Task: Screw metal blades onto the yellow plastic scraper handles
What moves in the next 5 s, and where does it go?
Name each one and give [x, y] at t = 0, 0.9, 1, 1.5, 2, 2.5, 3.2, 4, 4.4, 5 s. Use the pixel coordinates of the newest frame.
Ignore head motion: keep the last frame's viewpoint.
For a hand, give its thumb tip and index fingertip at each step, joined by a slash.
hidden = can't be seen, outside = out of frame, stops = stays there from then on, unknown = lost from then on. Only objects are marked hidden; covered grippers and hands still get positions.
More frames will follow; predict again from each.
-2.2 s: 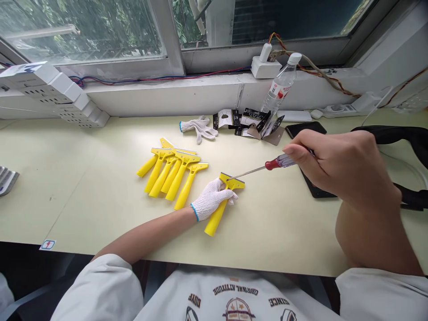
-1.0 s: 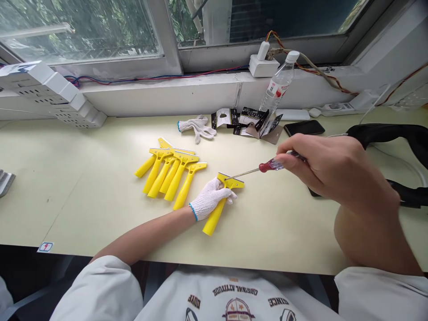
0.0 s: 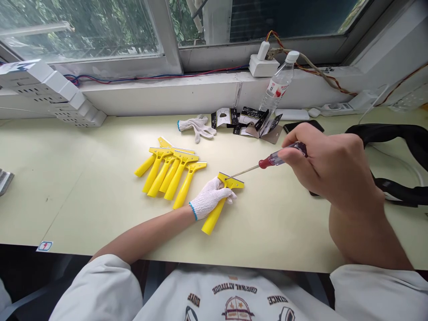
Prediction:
screwdriver with red and clear handle: [265, 163] [267, 167] [264, 165] [268, 167] [265, 169] [267, 169] [266, 167] [267, 173] stops
right hand: [282, 151]/[285, 154] [285, 171]/[277, 171] [281, 164]/[271, 157] [289, 170]/[277, 167] [280, 168]/[272, 167] [287, 166]/[275, 166] [282, 173]/[275, 160] [291, 179]/[278, 172] [288, 172]/[287, 172] [284, 170]/[281, 165]

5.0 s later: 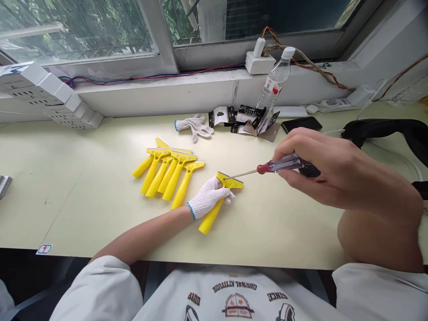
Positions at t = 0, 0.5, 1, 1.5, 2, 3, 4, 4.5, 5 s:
screwdriver with red and clear handle: [263, 169] [259, 169] [260, 166] [262, 157] [273, 134] [260, 175] [260, 164] stops
left hand: [234, 192]/[234, 185] [234, 193]/[234, 186] [233, 193]/[234, 185] [231, 188]/[233, 185] [232, 188]/[233, 188] [231, 183]/[233, 176] [236, 200]/[242, 177] [236, 204]/[244, 180] [233, 190]/[236, 179]
right hand: [279, 168]/[277, 163] [276, 175]/[271, 166] [281, 164]/[281, 152] [281, 152]/[280, 136] [285, 120]/[285, 112] [245, 152]/[245, 148] [234, 181]/[233, 183] [236, 182]/[235, 185] [245, 171]/[246, 172]

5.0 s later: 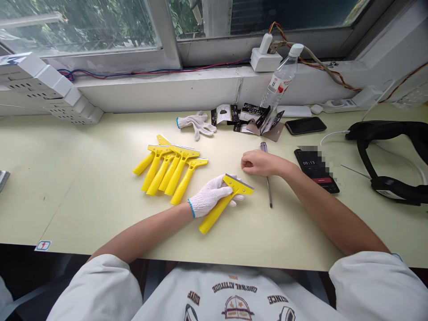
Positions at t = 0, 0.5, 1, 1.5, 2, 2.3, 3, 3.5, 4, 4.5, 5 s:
yellow plastic scraper with metal blade: [224, 202] [223, 201] [223, 202] [222, 202] [222, 202] [222, 202] [219, 201] [217, 202] stops
screwdriver with red and clear handle: [267, 177] [267, 177] [267, 177] [267, 177] [267, 177] [267, 177] [267, 177] [267, 177] [267, 167] [284, 157] [281, 144]
left hand: [236, 189]/[239, 179] [236, 188]/[236, 184] [237, 188]/[231, 184] [238, 189]/[232, 184] [238, 189]/[230, 185] [238, 189]/[232, 185] [233, 184]/[230, 183] [234, 189]/[232, 189] [234, 195]/[228, 200] stops
right hand: [248, 170]/[248, 172] [240, 175]/[239, 176] [238, 182]/[238, 185] [237, 183]/[237, 186] [237, 182]/[237, 186] [237, 182]/[238, 187] [237, 182]/[240, 184] [254, 165]/[256, 167] [260, 150]/[271, 141] [266, 139]/[270, 136] [280, 127]/[297, 114]

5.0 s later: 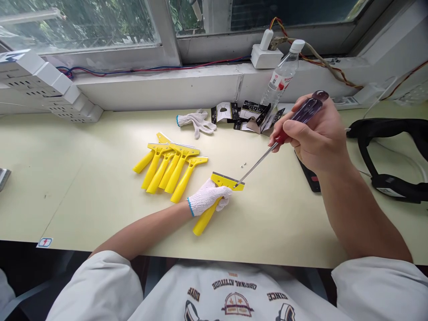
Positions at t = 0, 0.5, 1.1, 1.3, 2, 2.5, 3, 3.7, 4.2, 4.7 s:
screwdriver with red and clear handle: [281, 139] [276, 142] [274, 157] [276, 159] [271, 160] [273, 160] [276, 162] [279, 156] [277, 161] [276, 164]
left hand: [232, 194]/[230, 196] [232, 194]/[233, 193] [232, 193]/[227, 195] [232, 188]/[227, 189] [231, 185]/[228, 185] [228, 184]/[227, 182] [230, 186]/[229, 188] stops
right hand: [281, 124]/[298, 110] [275, 129]/[289, 114] [276, 155]/[294, 137] [271, 163]/[302, 148] [269, 163]/[286, 154] [278, 146]/[314, 157] [290, 152]/[306, 159] [293, 132]/[290, 137] [290, 160]/[278, 146] [294, 162]/[280, 155]

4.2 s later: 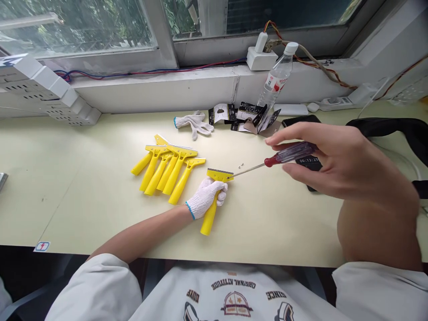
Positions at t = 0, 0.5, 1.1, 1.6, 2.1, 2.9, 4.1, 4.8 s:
screwdriver with red and clear handle: [271, 161] [269, 164] [267, 164] [268, 163] [266, 163] [268, 157] [264, 180] [264, 180]
left hand: [227, 186]/[225, 188] [227, 186]/[225, 187] [226, 186]/[225, 185] [226, 186]/[224, 185] [226, 187]/[224, 188] [226, 186]/[224, 185] [228, 189]/[233, 187] [229, 192]/[237, 190]
right hand: [284, 160]/[272, 146] [287, 162]/[273, 155] [288, 165]/[279, 150] [282, 166]/[276, 150] [283, 164]/[275, 154] [280, 155]/[284, 143] [231, 163]/[234, 174] [228, 175]/[227, 182]

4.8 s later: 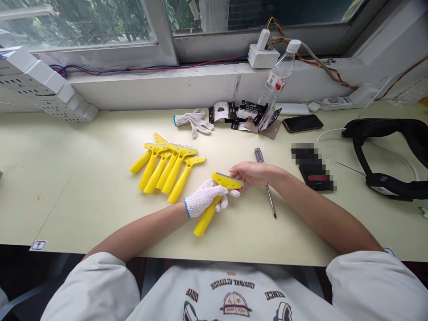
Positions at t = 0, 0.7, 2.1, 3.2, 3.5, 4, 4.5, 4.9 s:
left hand: [229, 191]/[237, 189] [226, 187]/[233, 184] [231, 189]/[233, 192] [229, 190]/[224, 198] [227, 191]/[222, 197] [227, 190]/[226, 194] [227, 191]/[222, 196] [226, 188]/[219, 196]
right hand: [227, 174]/[226, 182] [244, 161]/[239, 159] [234, 181]/[234, 186] [234, 183]/[230, 187] [233, 183]/[230, 188] [233, 181]/[231, 186] [231, 181]/[229, 187] [231, 180]/[227, 187]

